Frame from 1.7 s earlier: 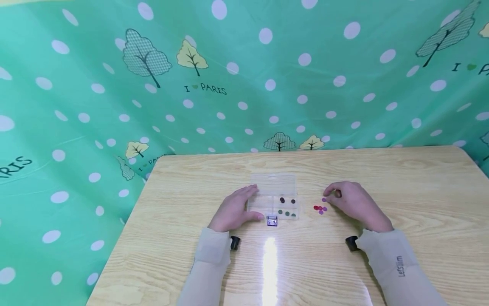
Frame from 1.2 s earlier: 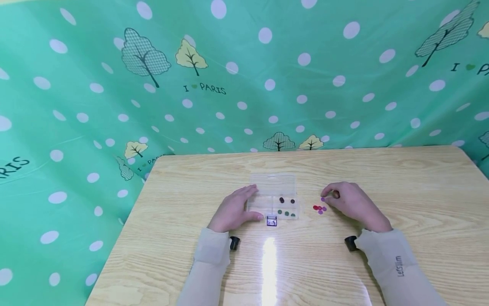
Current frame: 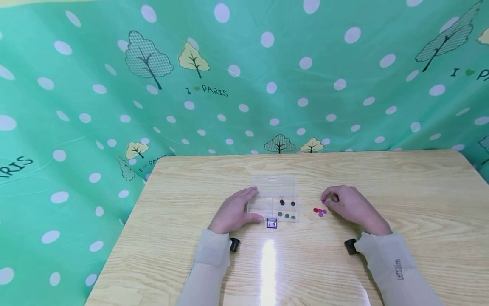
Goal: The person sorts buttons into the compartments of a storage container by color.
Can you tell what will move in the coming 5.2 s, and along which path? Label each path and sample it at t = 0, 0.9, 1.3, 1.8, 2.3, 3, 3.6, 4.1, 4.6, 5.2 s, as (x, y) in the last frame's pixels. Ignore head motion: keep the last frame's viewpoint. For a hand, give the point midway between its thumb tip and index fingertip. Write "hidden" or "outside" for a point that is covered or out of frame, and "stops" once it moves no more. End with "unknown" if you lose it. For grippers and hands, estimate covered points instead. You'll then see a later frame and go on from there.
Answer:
purple button: (323, 201) (322, 202) (322, 201) (317, 200) (311, 198) (298, 194) (285, 195) (276, 198) (272, 200) (269, 200)
right hand: (323, 203) (323, 202) (322, 200) (318, 200) (312, 200) (298, 195) (284, 196) (274, 199) (270, 200) (267, 202)

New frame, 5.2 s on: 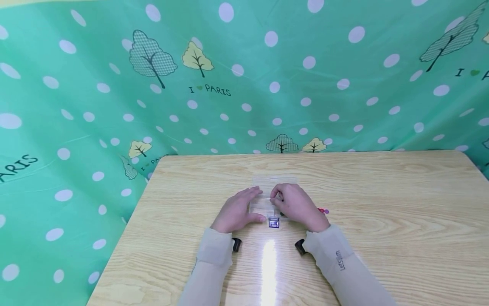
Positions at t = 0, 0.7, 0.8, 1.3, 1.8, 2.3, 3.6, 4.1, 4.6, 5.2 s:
right hand: (269, 201) (270, 201) (272, 201) (288, 199) (309, 198) (323, 203) (327, 214) stops

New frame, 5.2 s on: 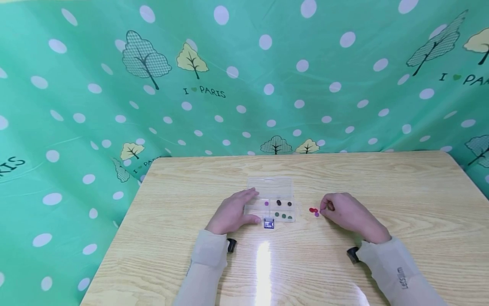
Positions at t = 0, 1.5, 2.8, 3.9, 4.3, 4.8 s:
purple button: (320, 211) (309, 197) (288, 195) (270, 198) (266, 199) (262, 202)
right hand: (320, 214) (310, 199) (288, 196) (269, 199) (265, 202) (261, 204)

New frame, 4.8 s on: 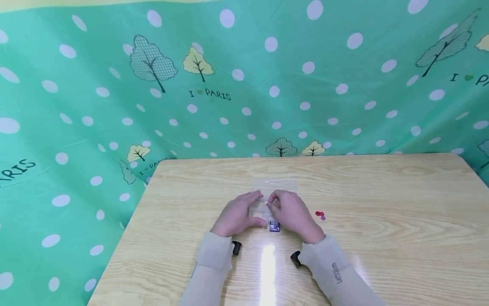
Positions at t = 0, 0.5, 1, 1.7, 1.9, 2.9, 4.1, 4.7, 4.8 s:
right hand: (266, 207) (266, 207) (266, 208) (266, 208) (267, 207) (290, 200) (316, 204) (319, 216) (319, 217)

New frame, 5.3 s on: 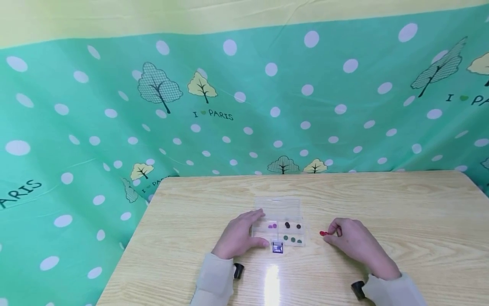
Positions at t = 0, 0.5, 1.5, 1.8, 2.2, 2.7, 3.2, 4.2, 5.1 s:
purple button: hidden (326, 239) (328, 233) (326, 228) (320, 226) (315, 223) (308, 219) (293, 217) (279, 219)
right hand: (325, 240) (327, 243) (329, 234) (326, 231) (319, 228) (314, 224) (308, 221) (292, 219) (277, 222)

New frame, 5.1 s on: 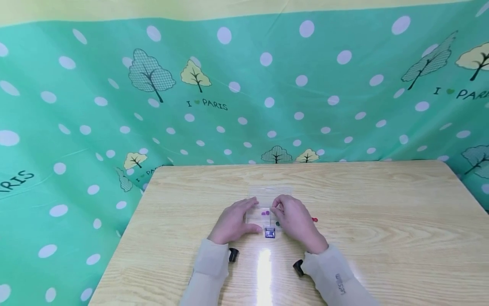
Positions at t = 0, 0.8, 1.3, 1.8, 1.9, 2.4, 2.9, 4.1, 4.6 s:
purple button: (271, 208) (260, 208) stops
right hand: (270, 211) (257, 211) (258, 211) (257, 211) (257, 211) (260, 208) (273, 201) (306, 206) (314, 211)

